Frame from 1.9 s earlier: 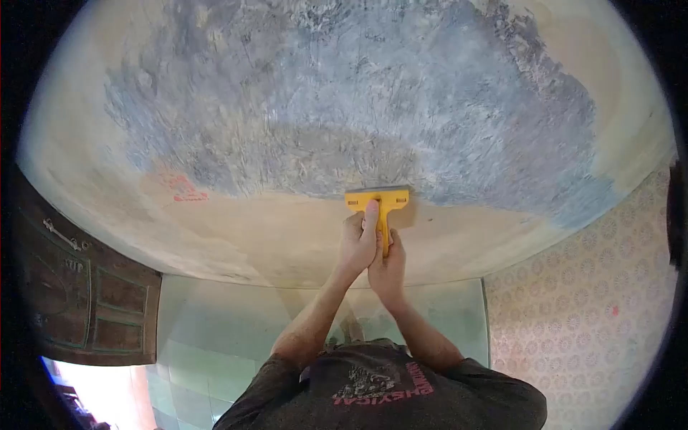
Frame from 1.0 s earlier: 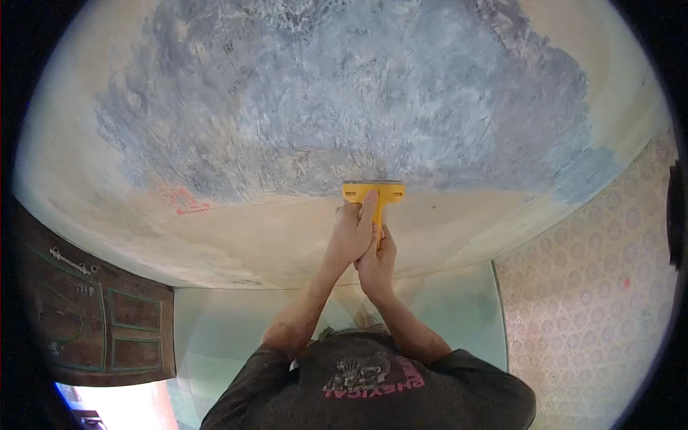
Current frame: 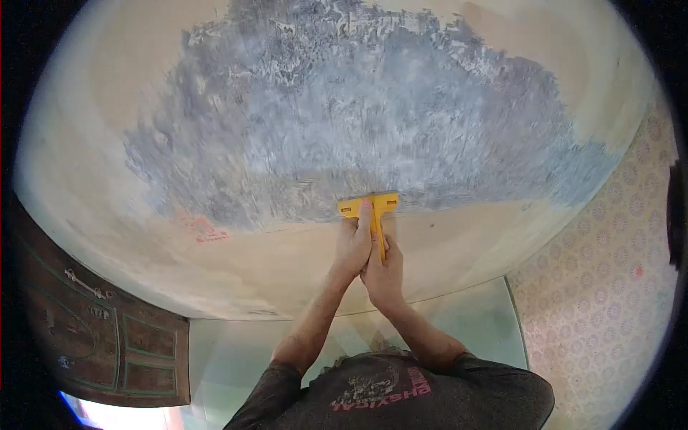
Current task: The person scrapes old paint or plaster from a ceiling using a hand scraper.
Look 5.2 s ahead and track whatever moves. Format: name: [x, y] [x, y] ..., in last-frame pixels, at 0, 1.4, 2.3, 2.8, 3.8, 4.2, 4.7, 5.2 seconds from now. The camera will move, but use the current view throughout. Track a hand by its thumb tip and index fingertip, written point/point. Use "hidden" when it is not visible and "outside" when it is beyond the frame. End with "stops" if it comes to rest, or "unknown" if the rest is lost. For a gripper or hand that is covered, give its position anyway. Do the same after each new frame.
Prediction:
yellow hand scraper: [373, 215] [358, 352] [348, 345] [343, 326] [343, 233] [347, 201] [369, 223] [374, 215]
left hand: [365, 197]/[382, 223] [359, 352]/[365, 357] [349, 354]/[357, 358] [344, 333]/[352, 337] [337, 246]/[351, 252] [342, 211]/[354, 225] [365, 225]/[372, 236] [370, 206]/[383, 230]
right hand: [373, 232]/[364, 239] [364, 354]/[362, 367] [353, 348]/[352, 363] [352, 330]/[351, 346] [344, 257]/[341, 249] [349, 227]/[344, 218] [372, 243]/[359, 248] [380, 235]/[371, 223]

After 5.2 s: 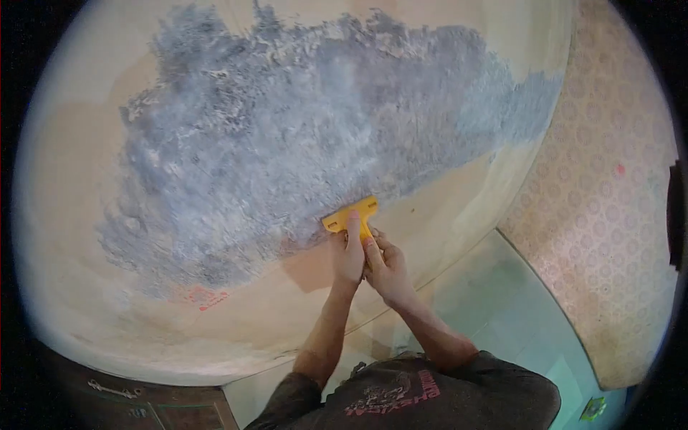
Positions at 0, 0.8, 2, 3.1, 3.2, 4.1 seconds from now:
yellow hand scraper: [357, 223] [357, 246] [355, 244] [393, 321] [396, 334] [381, 325]
left hand: [350, 215]/[370, 233] [354, 255]/[363, 261] [355, 246]/[353, 256] [390, 325]/[394, 332] [391, 339]/[395, 343] [365, 333]/[376, 328]
right hand: [370, 239]/[357, 231] [365, 259]/[351, 270] [360, 258]/[344, 265] [401, 330]/[399, 335] [406, 339]/[404, 341] [394, 335]/[393, 333]

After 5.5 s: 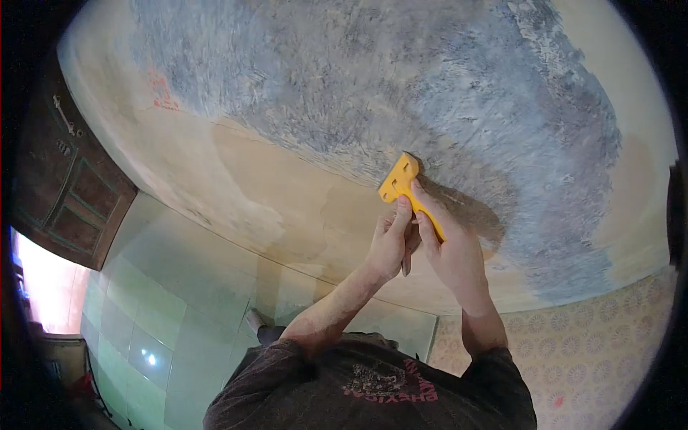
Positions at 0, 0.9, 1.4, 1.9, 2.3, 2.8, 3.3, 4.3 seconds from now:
yellow hand scraper: [409, 189] [386, 178] [391, 179] [395, 182] [382, 175] [377, 177] [367, 170] [391, 191]
left hand: [403, 199]/[422, 225] [378, 186]/[401, 209] [386, 191]/[406, 219] [388, 194]/[402, 229] [379, 190]/[399, 220] [370, 188]/[391, 219] [363, 182]/[378, 217] [388, 199]/[400, 226]
right hand: [422, 221]/[423, 184] [398, 215]/[394, 175] [401, 210]/[398, 172] [401, 213]/[400, 176] [389, 202]/[386, 165] [386, 207]/[380, 177] [375, 199]/[373, 165] [400, 216]/[399, 187]

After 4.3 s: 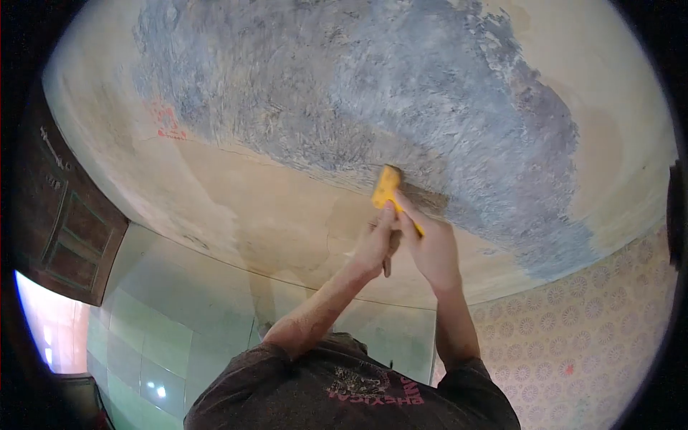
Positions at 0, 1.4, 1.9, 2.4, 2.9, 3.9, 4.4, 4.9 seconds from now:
yellow hand scraper: [393, 197] [419, 200] [389, 192] [360, 185] [393, 191] [384, 192] [405, 202] [396, 198]
left hand: [390, 203]/[403, 225] [415, 209]/[427, 234] [381, 201]/[398, 227] [352, 191]/[380, 207] [379, 196]/[400, 219] [374, 199]/[394, 216] [393, 201]/[409, 227] [385, 197]/[402, 226]
right hand: [404, 216]/[401, 193] [430, 223]/[424, 202] [397, 219]/[391, 189] [374, 218]/[366, 184] [400, 230]/[397, 194] [396, 231]/[395, 192] [415, 233]/[412, 198] [405, 233]/[403, 194]

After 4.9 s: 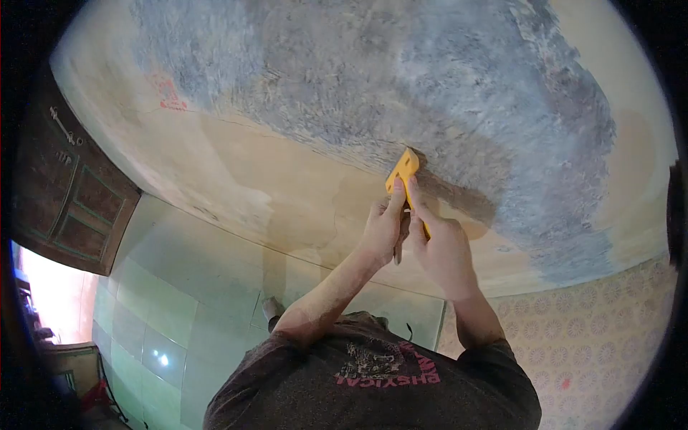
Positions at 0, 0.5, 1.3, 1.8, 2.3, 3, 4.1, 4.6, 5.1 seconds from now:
yellow hand scraper: [406, 181] [411, 187] [395, 182] [401, 187] [405, 189] [395, 184] [391, 182] [367, 166] [357, 157]
left hand: [395, 178]/[411, 212] [400, 189]/[411, 221] [388, 184]/[401, 216] [388, 187]/[405, 216] [395, 187]/[405, 221] [379, 181]/[394, 213] [383, 182]/[393, 213] [355, 168]/[374, 198] [348, 164]/[370, 199]
right hand: [414, 221]/[414, 176] [417, 222]/[421, 188] [407, 216]/[408, 186] [405, 225]/[408, 188] [416, 220]/[418, 192] [408, 217]/[412, 187] [395, 215]/[400, 183] [380, 203]/[378, 170] [367, 200]/[365, 165]

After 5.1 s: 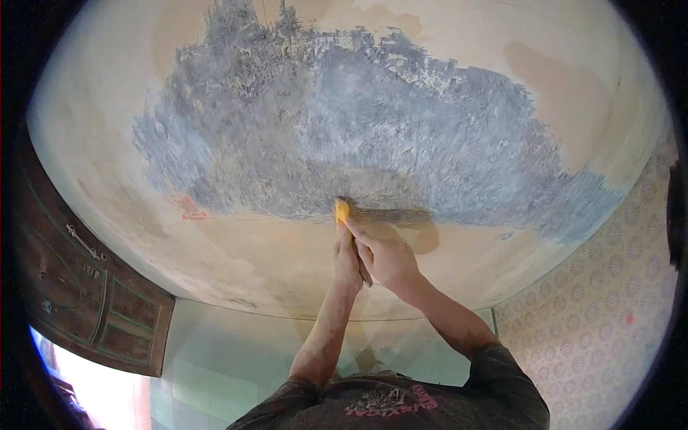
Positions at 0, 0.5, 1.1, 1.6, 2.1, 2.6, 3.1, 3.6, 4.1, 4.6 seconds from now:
yellow hand scraper: [344, 217] [372, 218] [333, 247] [365, 265] [362, 242] [360, 243] [361, 239] [373, 245] [373, 237] [349, 229]
left hand: [340, 224]/[366, 243] [364, 222]/[382, 244] [328, 248]/[340, 261] [363, 281]/[364, 292] [359, 271]/[357, 278] [354, 273]/[350, 277] [356, 270]/[350, 276] [375, 277]/[377, 283] [379, 267]/[378, 273] [348, 263]/[347, 271]
right hand: [362, 244]/[351, 220] [383, 244]/[376, 217] [343, 274]/[341, 249] [369, 260]/[361, 263] [352, 242]/[353, 253] [350, 237]/[349, 250] [351, 232]/[349, 246] [363, 242]/[365, 249] [363, 236]/[368, 245] [338, 226]/[339, 243]

